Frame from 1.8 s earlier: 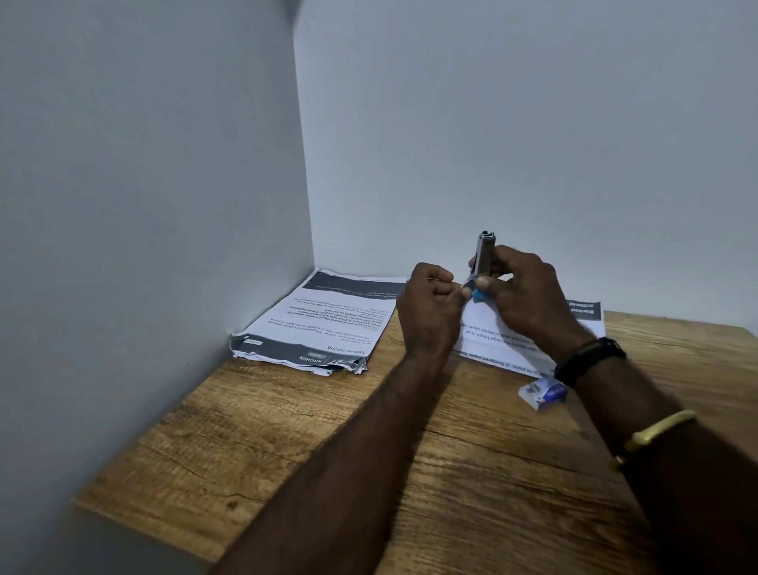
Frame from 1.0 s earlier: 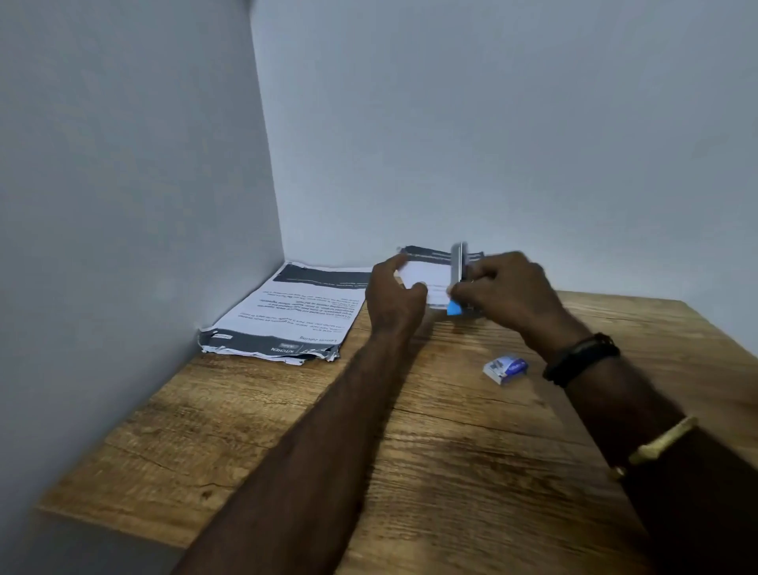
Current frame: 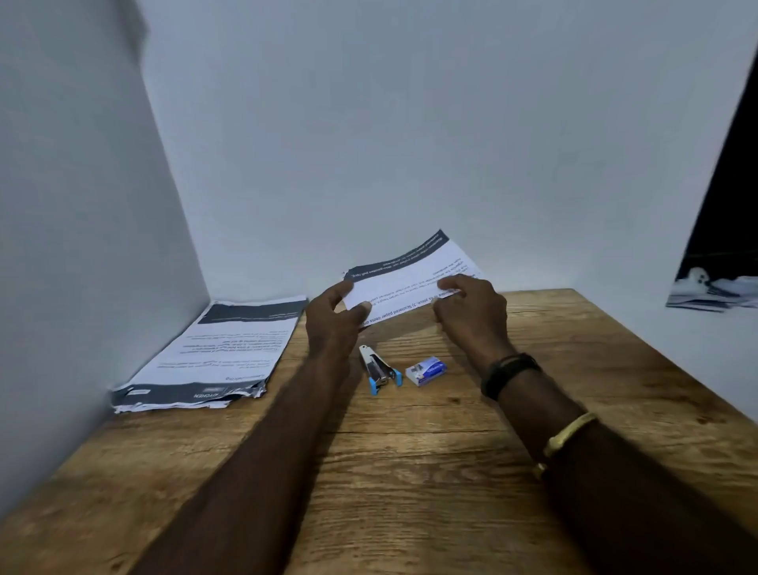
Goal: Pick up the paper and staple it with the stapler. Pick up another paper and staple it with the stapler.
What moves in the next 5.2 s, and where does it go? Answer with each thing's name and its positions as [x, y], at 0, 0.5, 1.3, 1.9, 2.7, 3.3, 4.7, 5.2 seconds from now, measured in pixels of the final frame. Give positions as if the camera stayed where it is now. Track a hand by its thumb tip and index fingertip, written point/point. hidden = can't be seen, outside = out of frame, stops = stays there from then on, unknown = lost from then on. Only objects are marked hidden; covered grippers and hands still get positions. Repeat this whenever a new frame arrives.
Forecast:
printed paper with narrow dark band: [409, 280] [485, 300] [493, 303] [517, 300] stops
printed paper numbered 2727: [221, 350] [221, 350] [221, 350] [221, 350] [221, 350] [235, 343] [390, 306] [395, 307]
left hand: [367, 308]/[348, 286] [465, 320]/[449, 303] [474, 315]/[466, 314] [412, 283]/[417, 301] [251, 328]/[260, 318] [235, 325]/[247, 311] [336, 298]/[334, 290] [332, 278]/[325, 268]
right hand: [441, 302]/[438, 286] [510, 314]/[514, 306] [530, 313]/[528, 311] [426, 283]/[418, 289] [292, 334]/[301, 328] [288, 318]/[290, 316] [429, 301]/[432, 286] [443, 264]/[442, 259]

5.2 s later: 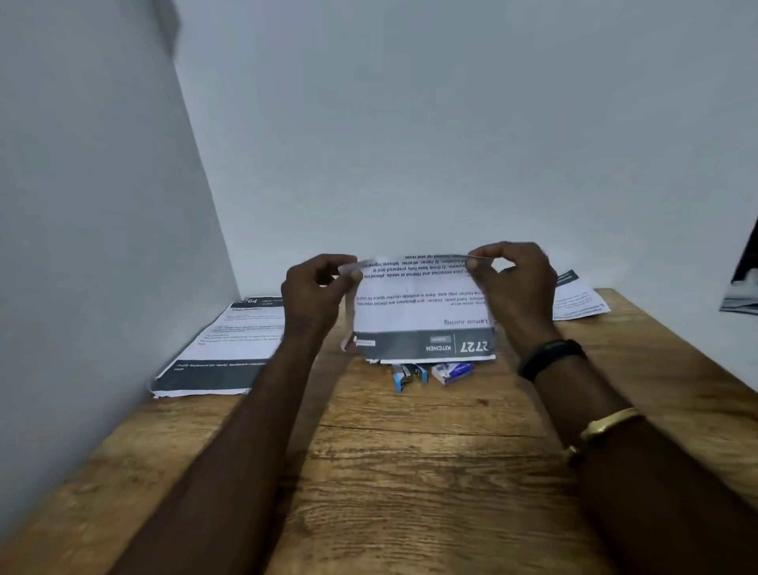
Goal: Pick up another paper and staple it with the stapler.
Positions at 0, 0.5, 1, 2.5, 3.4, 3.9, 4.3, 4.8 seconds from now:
silver stapler with blue ends: [407, 375] [407, 375] [407, 375] [419, 259] [421, 257] [424, 249] [398, 274] [392, 368]
printed paper numbered 2727: [422, 303] [399, 274] [390, 300] [429, 334] [438, 339] [438, 333] [406, 317] [378, 295]
left hand: [358, 273]/[352, 263] [346, 278]/[345, 275] [347, 319]/[340, 291] [374, 323]/[386, 286] [384, 321]/[396, 287] [389, 317]/[392, 289] [364, 313]/[355, 281] [356, 305]/[329, 281]
right hand: [473, 260]/[472, 256] [465, 277]/[460, 275] [400, 335]/[422, 342] [416, 272]/[417, 254] [419, 274]/[414, 262] [417, 266]/[421, 251] [393, 288]/[402, 287] [379, 365]/[413, 358]

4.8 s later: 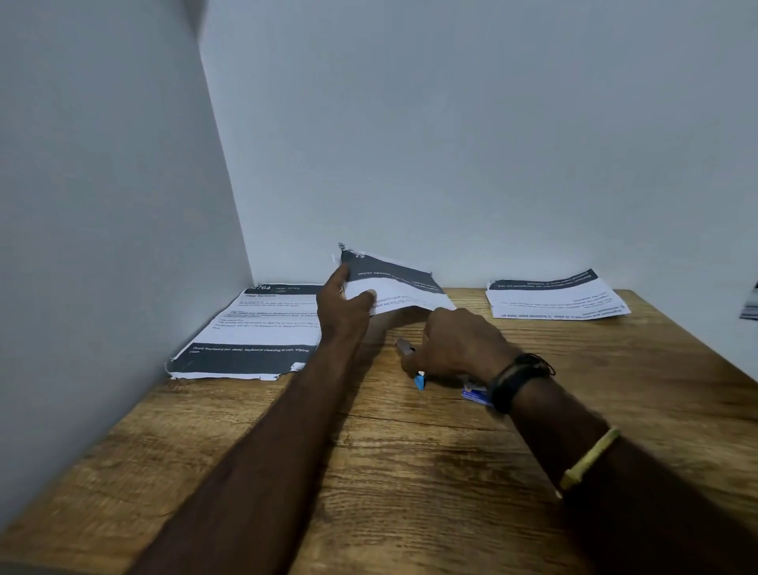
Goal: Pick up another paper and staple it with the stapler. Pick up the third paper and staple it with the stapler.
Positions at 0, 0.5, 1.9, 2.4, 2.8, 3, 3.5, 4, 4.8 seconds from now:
printed paper numbered 2727: [394, 287] [418, 288] [559, 298] [545, 301] [565, 302] stops
printed paper numbered 2764: [261, 328] [261, 328] [261, 328] [261, 328] [261, 328] [261, 328] [261, 328] [260, 325] [358, 317]
left hand: [374, 295]/[347, 271] [390, 299]/[369, 278] [538, 323]/[511, 308] [516, 285]/[501, 273] [416, 256]/[418, 264] [348, 273]/[353, 277] [289, 312]/[291, 305] [285, 314]/[288, 305] [331, 284]/[334, 268]
right hand: [398, 357]/[432, 351] [471, 307]/[469, 281] [609, 306]/[603, 300] [572, 290]/[563, 276] [427, 263]/[422, 260] [364, 280]/[362, 277] [327, 315]/[334, 308] [324, 305]/[336, 292] [411, 278]/[389, 267]

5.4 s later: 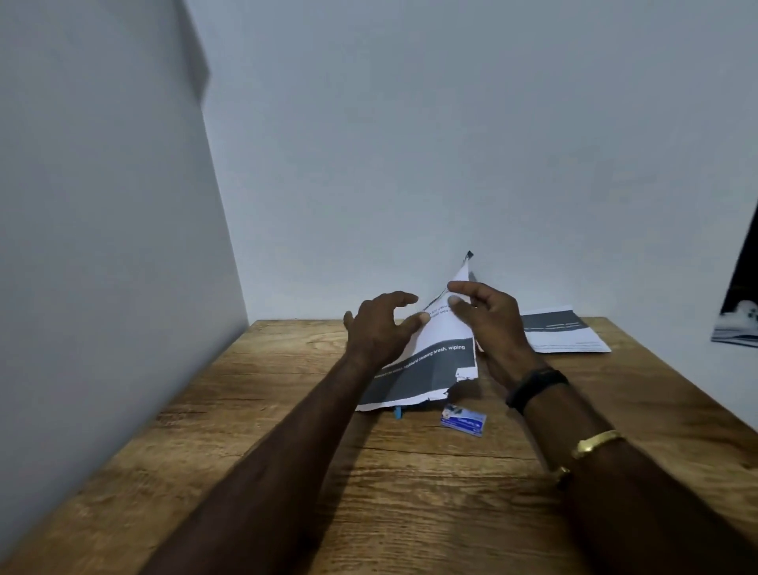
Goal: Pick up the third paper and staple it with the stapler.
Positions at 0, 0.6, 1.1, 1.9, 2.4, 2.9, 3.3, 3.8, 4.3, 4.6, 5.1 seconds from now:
silver stapler with blue ends: [398, 411] [398, 411] [398, 411] [396, 392] [415, 380] [443, 294] [434, 299] [440, 294] [432, 284] [410, 369] [407, 391]
printed paper numbered 2764: [431, 344] [440, 346] [440, 277] [405, 331] [404, 339] [432, 357] [433, 362] [433, 361] [423, 339] [394, 318] [396, 319]
left hand: [426, 308]/[414, 297] [391, 326]/[392, 308] [370, 283]/[375, 274] [365, 337]/[359, 308] [366, 331]/[362, 312] [392, 336]/[399, 317] [400, 325]/[414, 317] [406, 322]/[413, 315] [390, 326]/[386, 301] [379, 324]/[355, 301] [380, 323]/[366, 303]
right hand: [454, 304]/[452, 289] [478, 320]/[479, 301] [488, 276]/[486, 276] [375, 397]/[415, 385] [410, 383]/[423, 383] [438, 307]/[436, 295] [434, 312]/[432, 292] [438, 302]/[436, 293] [424, 291]/[433, 285] [403, 371]/[424, 370] [396, 377]/[423, 377]

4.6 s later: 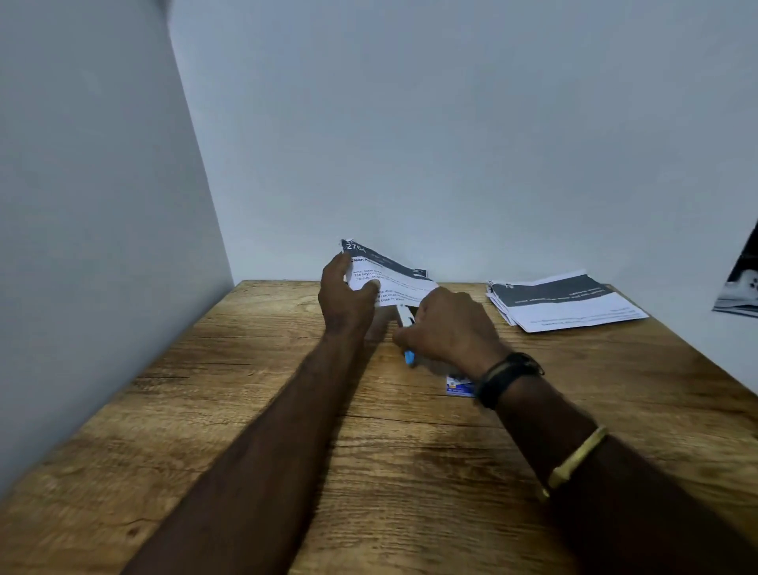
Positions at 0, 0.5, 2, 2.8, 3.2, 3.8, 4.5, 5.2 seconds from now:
silver stapler with blue ends: [406, 333] [402, 357] [413, 356] [413, 356] [413, 356] [413, 356] hidden hidden
printed paper numbered 2764: [390, 279] [391, 279] [553, 291] [550, 293] [550, 297] [574, 308] stops
small blue and white staple box: [459, 385] [459, 385] [459, 385] [459, 385] [459, 385] [459, 385] [442, 354] hidden
left hand: [373, 285]/[347, 259] [374, 283]/[358, 261] [568, 341]/[542, 298] [534, 324]/[524, 306] [526, 301]/[516, 285] [452, 306]/[451, 312] [416, 347]/[417, 332] [422, 339]/[425, 335]
right hand: [399, 336]/[421, 334] [391, 341]/[419, 342] [602, 308]/[593, 303] [589, 307]/[604, 296] [551, 286]/[567, 261] [454, 308]/[444, 307] [445, 364]/[441, 350] [435, 340]/[451, 341]

